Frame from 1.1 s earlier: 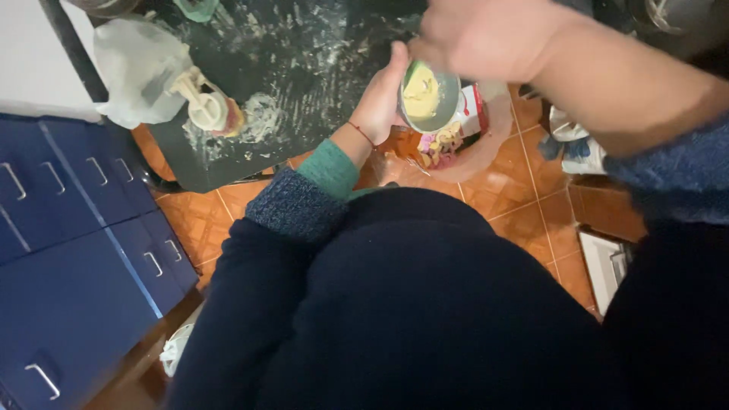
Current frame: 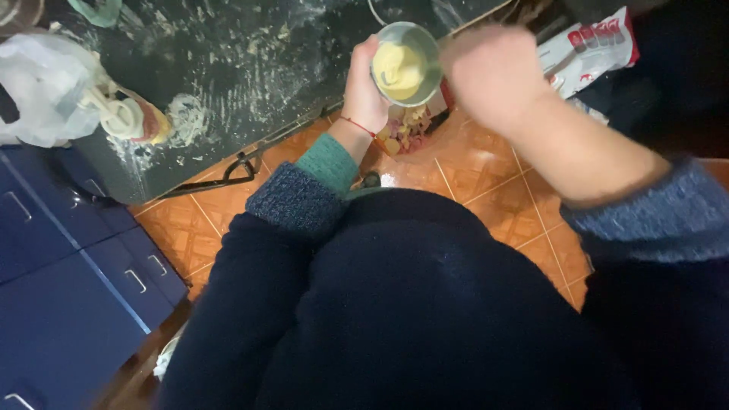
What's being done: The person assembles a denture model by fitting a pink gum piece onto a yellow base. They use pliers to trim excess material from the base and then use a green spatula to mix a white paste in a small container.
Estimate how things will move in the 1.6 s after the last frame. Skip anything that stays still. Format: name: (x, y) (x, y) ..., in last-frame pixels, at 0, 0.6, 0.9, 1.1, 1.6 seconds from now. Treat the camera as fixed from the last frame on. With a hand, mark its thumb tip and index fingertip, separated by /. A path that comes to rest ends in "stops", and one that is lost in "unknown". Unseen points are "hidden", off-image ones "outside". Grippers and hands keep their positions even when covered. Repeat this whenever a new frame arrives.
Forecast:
small translucent cup of yellow paste: (406, 64) (406, 61) (400, 63) (400, 63) (390, 49)
green spatula: (431, 67) (423, 66) (420, 78) (414, 83) (416, 62)
left hand: (371, 39)/(399, 36) (368, 33)/(398, 33) (369, 35)/(397, 34) (366, 37)/(395, 35) (345, 32)/(381, 27)
right hand: (455, 72)/(459, 71) (449, 73)/(450, 68) (451, 72)/(449, 70) (449, 74)/(449, 73) (456, 54)/(438, 44)

